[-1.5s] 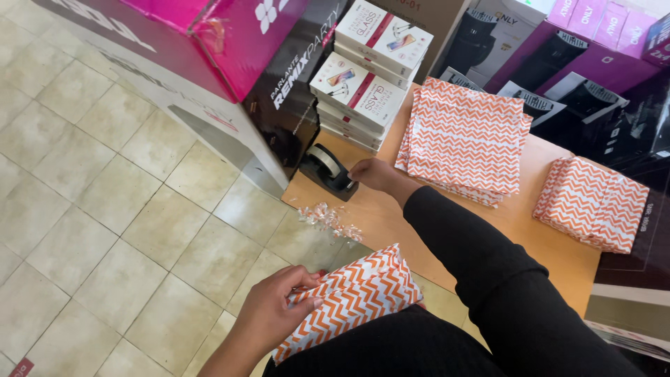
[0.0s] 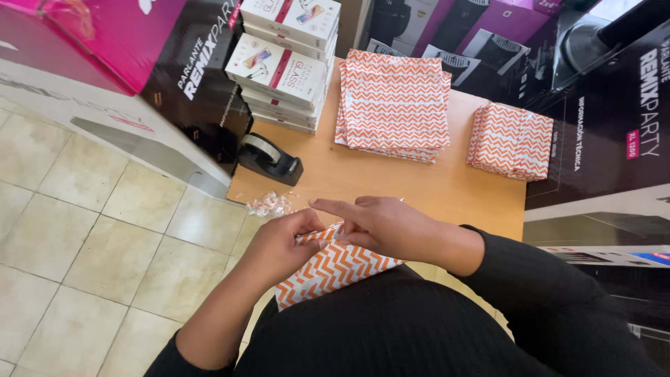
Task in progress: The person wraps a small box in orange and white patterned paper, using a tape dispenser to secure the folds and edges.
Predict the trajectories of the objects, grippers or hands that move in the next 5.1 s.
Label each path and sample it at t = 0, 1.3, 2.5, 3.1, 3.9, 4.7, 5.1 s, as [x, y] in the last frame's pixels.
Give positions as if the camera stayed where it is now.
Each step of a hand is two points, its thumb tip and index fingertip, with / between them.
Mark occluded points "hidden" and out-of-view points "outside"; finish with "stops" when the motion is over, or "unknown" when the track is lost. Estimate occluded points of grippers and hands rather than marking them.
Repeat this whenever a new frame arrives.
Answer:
small box wrapped in orange and white chevron paper: [333, 266] [364, 264] [350, 256] [288, 248] [305, 241] [328, 235] [335, 241]
left hand: [323, 244]/[323, 230] [354, 241]/[355, 229] [321, 268]/[314, 242] [286, 285]/[256, 263] [299, 267]/[302, 270] [303, 257]/[276, 236] [309, 267]/[304, 248]
right hand: [344, 239]/[315, 199] [371, 235]/[356, 185] [369, 235]/[350, 224] [318, 241]/[304, 220] [330, 238]/[312, 224] [359, 225]/[350, 201] [361, 231]/[354, 209]

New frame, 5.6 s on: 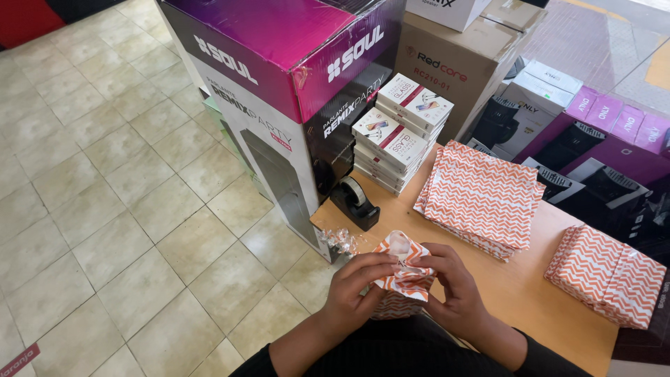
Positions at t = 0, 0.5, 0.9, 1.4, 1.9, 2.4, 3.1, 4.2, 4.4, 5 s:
small box wrapped in orange and white chevron paper: [400, 275] [403, 276] [404, 277] [406, 273] [405, 271] [415, 273] [458, 297] [472, 318] [473, 322] [482, 320]
left hand: [380, 279]/[397, 266] [390, 279]/[395, 276] [392, 271]/[398, 261] [395, 270]/[401, 259] [406, 279]/[407, 265] [407, 277]/[426, 270] [456, 299]/[476, 311] [479, 340]/[501, 349] [483, 346]/[494, 356] [484, 332]/[501, 348]
right hand: [415, 289]/[414, 262] [419, 283]/[417, 269] [424, 276]/[410, 260] [427, 273]/[422, 258] [423, 278]/[419, 270] [436, 280]/[433, 277] [470, 288]/[473, 286] [474, 298]/[474, 296] [476, 302]/[471, 300] [494, 306]/[491, 306]

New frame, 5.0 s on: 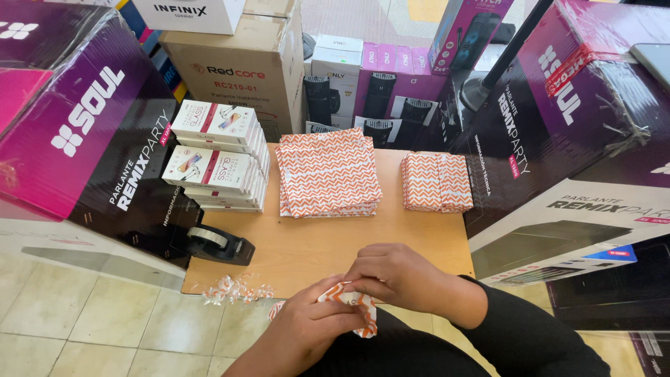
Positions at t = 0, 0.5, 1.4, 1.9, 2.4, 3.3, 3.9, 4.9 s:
small box wrapped in orange and white chevron paper: [345, 305] [340, 299] [315, 282] [302, 286] [294, 290] [293, 290] [303, 286] [309, 281]
left hand: [350, 316]/[367, 321] [343, 313]/[355, 312] [321, 296]/[330, 292] [300, 292]/[309, 284] [291, 287]/[293, 284] [289, 286]/[288, 278] [293, 293]/[289, 270] [313, 297]/[315, 275]
right hand: [349, 286]/[350, 285] [347, 282]/[346, 280] [345, 288]/[338, 292] [346, 282]/[356, 278] [319, 282]/[324, 279] [309, 284]/[311, 277] [320, 278]/[327, 268] [324, 289]/[320, 280]

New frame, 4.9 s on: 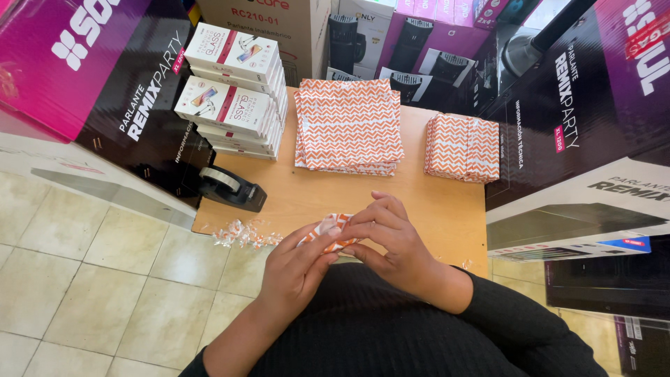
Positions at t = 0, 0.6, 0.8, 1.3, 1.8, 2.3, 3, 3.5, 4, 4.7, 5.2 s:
small box wrapped in orange and white chevron paper: [330, 237] [330, 239] [333, 243] [331, 245] [323, 249] [297, 265] [295, 260] [305, 263] [313, 257] [320, 260] [252, 257]
left hand: [332, 253]/[337, 232] [332, 252]/[323, 251] [327, 243]/[321, 255] [318, 237]/[307, 214] [304, 239]/[305, 220] [272, 255]/[284, 256] [276, 257]/[289, 252] [303, 263]/[302, 252] [307, 263]/[305, 241] [301, 273]/[308, 251] [233, 269]/[215, 245]
right hand: [345, 247]/[342, 237] [351, 247]/[344, 241] [349, 238]/[345, 232] [343, 227]/[336, 217] [332, 228]/[325, 219] [304, 240]/[303, 245] [294, 246]/[292, 241] [316, 251]/[308, 243] [330, 261]/[319, 243] [337, 259]/[326, 246] [298, 225]/[293, 207]

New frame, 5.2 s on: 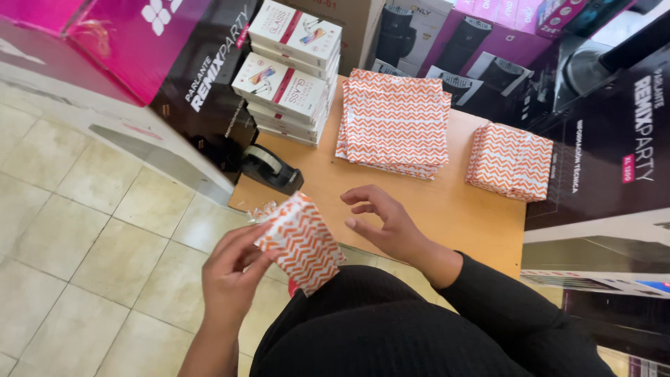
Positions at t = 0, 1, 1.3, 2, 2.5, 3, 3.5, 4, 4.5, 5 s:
small box wrapped in orange and white chevron paper: [299, 243] [187, 235] [185, 230] [193, 211] [220, 186] [265, 192] [298, 196] [310, 203] [317, 216] [314, 219]
piece of clear tape: hidden hidden [312, 178] [285, 184] [215, 211] [262, 214] [295, 214] hidden hidden hidden
left hand: [280, 252]/[266, 226] [157, 240]/[132, 214] [154, 234]/[133, 207] [171, 223]/[146, 196] [228, 221]/[198, 195] [270, 227]/[246, 203] [300, 231]/[276, 206] [297, 224]/[269, 194] [298, 222]/[279, 182] [290, 227]/[273, 191]
right hand: [347, 219]/[345, 200] [294, 170]/[297, 168] [311, 179]/[315, 180] [284, 185]/[288, 187] [214, 206]/[217, 207] [262, 211]/[268, 214] [295, 215]/[303, 221] [317, 214]/[324, 232] [309, 284]/[301, 211] [306, 263]/[297, 165]

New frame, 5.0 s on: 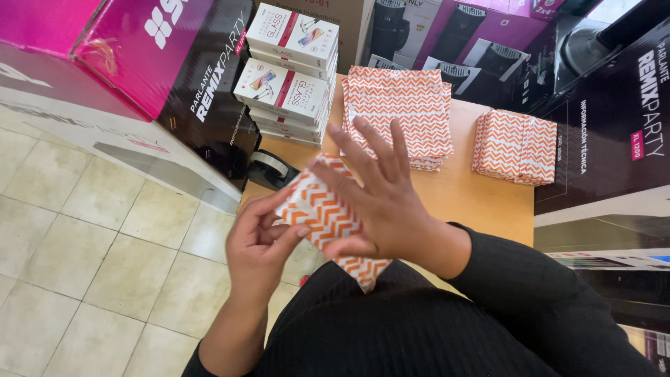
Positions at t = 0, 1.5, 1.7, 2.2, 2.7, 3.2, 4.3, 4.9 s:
small box wrapped in orange and white chevron paper: [330, 218] [192, 242] [192, 249] [202, 257] [219, 251] [251, 236] [291, 215] [293, 207]
piece of clear tape: hidden hidden [319, 177] [311, 203] [269, 199] [290, 218] [318, 237] hidden
left hand: [307, 228]/[286, 194] [137, 268]/[109, 261] [138, 275]/[110, 267] [148, 285]/[119, 276] [171, 278]/[141, 267] [211, 263]/[179, 250] [258, 239]/[223, 225] [275, 234]/[239, 220]
right hand: [329, 263]/[311, 165] [298, 168]/[305, 168] [316, 176]/[320, 180] [314, 199]/[316, 199] [282, 198]/[269, 170] [297, 218]/[282, 173] [320, 234]/[312, 183] [318, 226]/[313, 178]

